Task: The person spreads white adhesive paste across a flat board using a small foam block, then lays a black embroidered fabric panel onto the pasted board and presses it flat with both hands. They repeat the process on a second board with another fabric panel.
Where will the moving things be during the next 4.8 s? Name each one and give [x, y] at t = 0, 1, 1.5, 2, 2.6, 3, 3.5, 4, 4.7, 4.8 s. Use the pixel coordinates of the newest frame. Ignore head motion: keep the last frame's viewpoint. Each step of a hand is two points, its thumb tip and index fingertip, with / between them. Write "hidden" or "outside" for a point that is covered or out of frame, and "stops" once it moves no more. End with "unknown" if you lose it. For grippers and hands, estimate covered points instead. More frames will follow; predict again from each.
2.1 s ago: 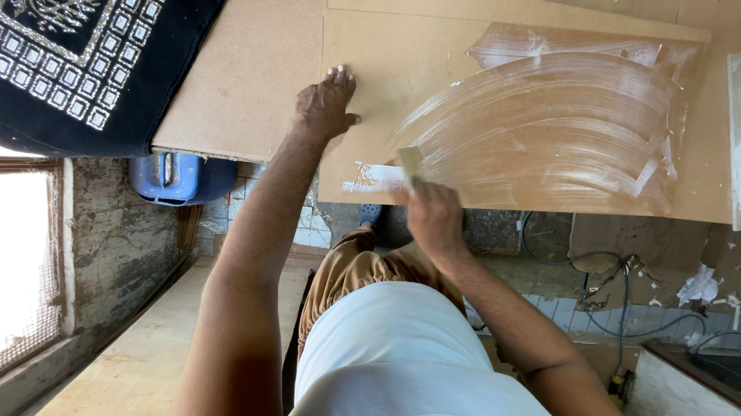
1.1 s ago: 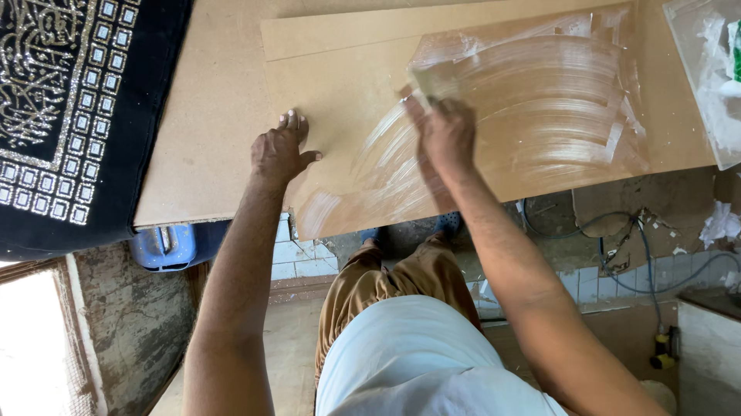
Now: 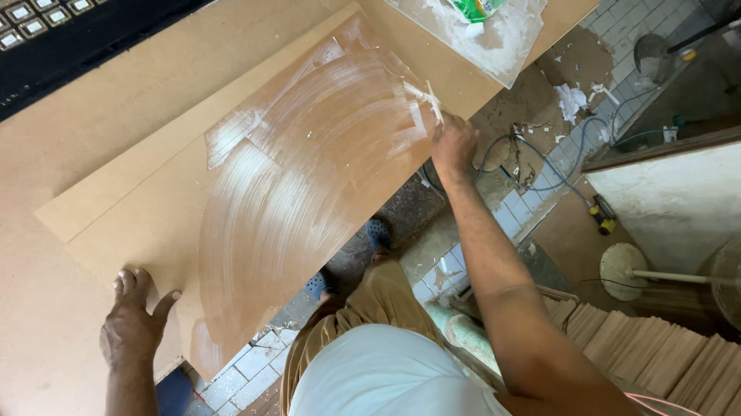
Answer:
small beige spreader block: [434, 102] [239, 329] [446, 175] [509, 95] [469, 28] [462, 65] [384, 160] [403, 148] [317, 268] [363, 231]
paste-coated brown board: [266, 194] [266, 194] hidden hidden [249, 74] [273, 107] stops
left hand: [181, 292]/[143, 268] [171, 292]/[122, 307] unknown
right hand: [430, 122]/[432, 118] [267, 317]/[265, 315] [449, 188]/[447, 187] [510, 109]/[505, 108] [482, 51]/[480, 29] [470, 78]/[467, 72] [407, 175]/[400, 162] [406, 176]/[401, 161] [345, 272]/[338, 266] [380, 241]/[375, 238]

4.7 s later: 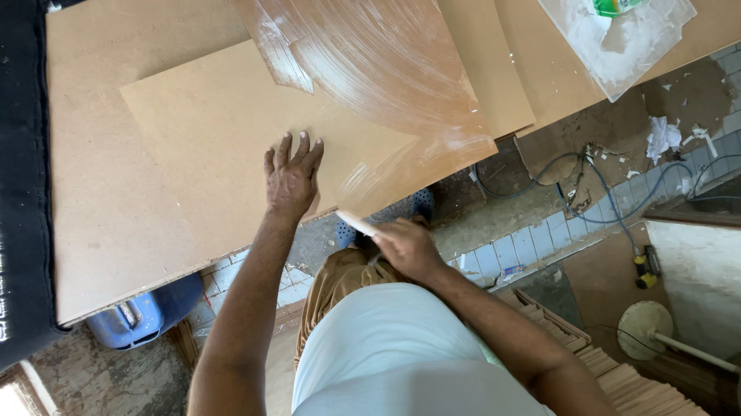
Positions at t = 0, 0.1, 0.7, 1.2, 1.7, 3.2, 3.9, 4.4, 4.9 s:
small beige spreader block: [358, 224] [412, 203] [600, 209] [605, 152] [510, 78] [440, 154] [408, 149] [475, 77] [600, 101]
paste-coated brown board: [370, 75] [370, 75] [431, 108] [412, 117] [329, 105] [318, 121] [323, 122] [311, 131] [307, 124]
left hand: [316, 164]/[320, 144] [321, 164]/[325, 144] [310, 152]/[271, 121] [284, 221]/[226, 195] [238, 257]/[188, 243] [239, 261]/[201, 254] [240, 257]/[205, 251] [238, 260]/[203, 257] [246, 217]/[214, 212]
right hand: [383, 238]/[378, 229] [426, 219]/[422, 214] [605, 217]/[596, 215] [610, 158]/[606, 154] [524, 82]/[518, 79] [463, 157]/[465, 155] [431, 154]/[427, 149] [485, 101]/[481, 100] [592, 104]/[593, 103]

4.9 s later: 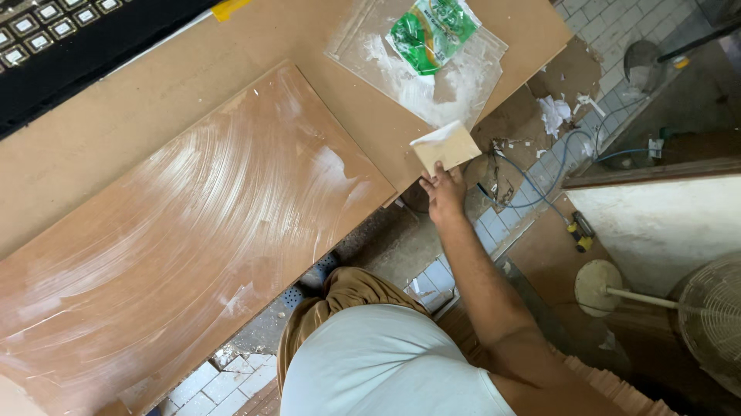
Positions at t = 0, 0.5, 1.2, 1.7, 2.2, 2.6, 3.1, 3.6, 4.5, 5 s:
paste-coated brown board: [179, 248] [190, 243] [203, 230] [185, 235] stops
left hand: [132, 378]/[92, 388] outside outside outside outside outside outside outside outside outside
right hand: [436, 159]/[438, 154] [406, 181]/[412, 178] [377, 198]/[387, 185] [291, 211]/[303, 197] [276, 244]/[289, 224] [271, 254]/[284, 230] [243, 280]/[249, 268] [225, 297]/[226, 285] [125, 347]/[116, 338] outside

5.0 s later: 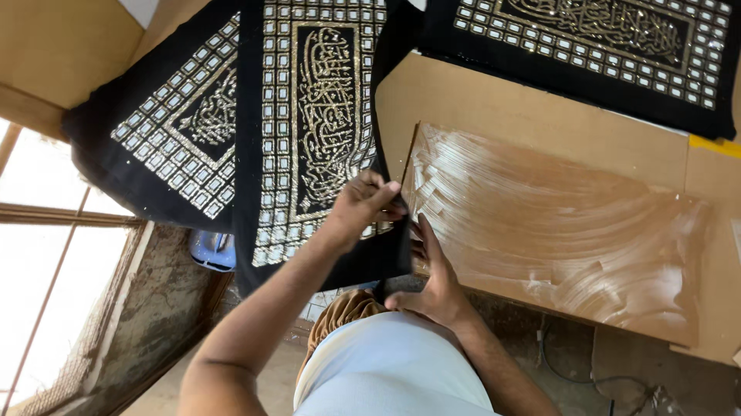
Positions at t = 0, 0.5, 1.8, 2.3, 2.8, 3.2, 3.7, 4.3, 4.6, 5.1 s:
black embroidered fabric panel: [324, 121] [429, 174] [652, 411] [632, 414] [581, 344] [581, 291] [535, 246] [527, 243] [539, 244] [543, 244]
left hand: [393, 188]/[383, 193] [463, 188]/[495, 139] [378, 307]/[364, 294] [391, 308]/[373, 294] [349, 272]/[339, 263] [376, 187]/[365, 176] [413, 124]/[402, 130] [405, 126]/[393, 136] [406, 117]/[399, 114] [386, 115]/[377, 115]
right hand: [392, 286]/[427, 219] [549, 303]/[559, 286] outside outside outside outside [716, 215]/[718, 218] [717, 214]/[717, 217] outside outside

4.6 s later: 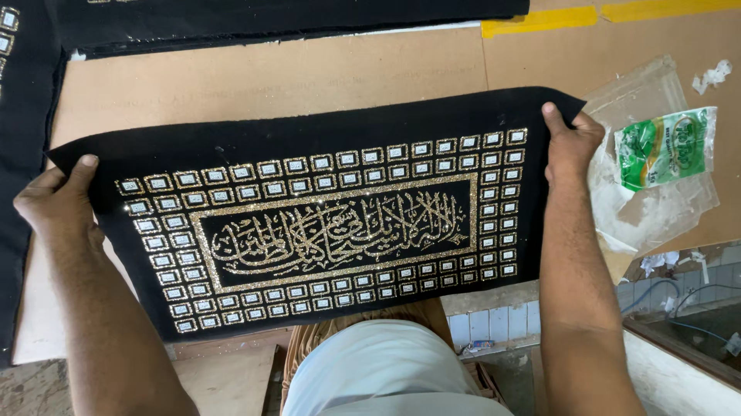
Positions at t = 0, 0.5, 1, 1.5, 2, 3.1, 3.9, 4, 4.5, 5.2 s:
black embroidered fabric panel: [338, 235] [337, 236] [340, 234] [328, 239] [337, 232] [346, 222] [335, 230] stops
left hand: [94, 163]/[84, 162] [51, 180]/[38, 186] [45, 168]/[40, 178] [77, 185]/[77, 192] [77, 169]/[86, 178] [96, 205]/[117, 205] [73, 200]/[78, 217] [92, 195]/[77, 208] [196, 191]/[136, 169] [197, 183]/[134, 159]
right hand: [544, 107]/[549, 103] [571, 101]/[580, 96] [576, 100]/[584, 94] [563, 102]/[566, 96] [551, 97]/[549, 97] [536, 151]/[532, 141] [534, 157]/[546, 156] [522, 155]/[546, 145] [475, 161]/[516, 126] [468, 148]/[513, 111]

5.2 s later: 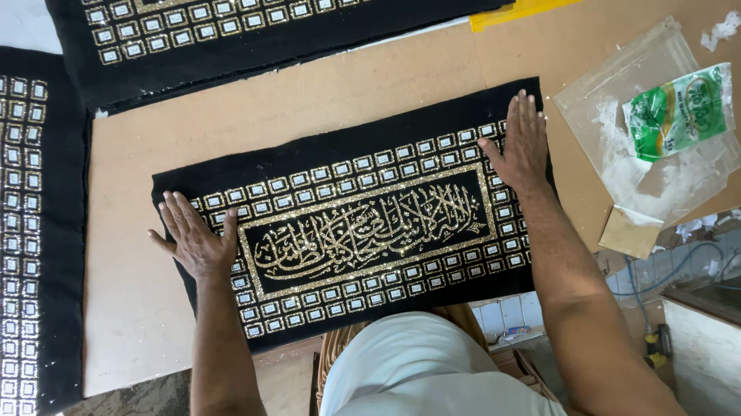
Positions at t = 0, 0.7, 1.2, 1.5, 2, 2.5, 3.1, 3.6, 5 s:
black embroidered fabric panel: [365, 229] [365, 229] [365, 229] [365, 229] [365, 229] [365, 250] [372, 263] [336, 208] outside
left hand: [231, 208]/[174, 194] [262, 286]/[207, 269] [274, 282]/[222, 264] [390, 310]/[359, 261] [359, 293]/[365, 262] [374, 316]/[356, 277] [365, 319]/[364, 309] [341, 289]/[330, 279] [278, 6]/[283, 37]
right hand: [478, 140]/[518, 98] [497, 216]/[538, 175] [479, 225]/[514, 183] [427, 303]/[427, 244] [443, 282]/[438, 248] [526, 278]/[548, 239] [445, 327]/[449, 286] [462, 369]/[472, 352] [420, 250]/[421, 195]

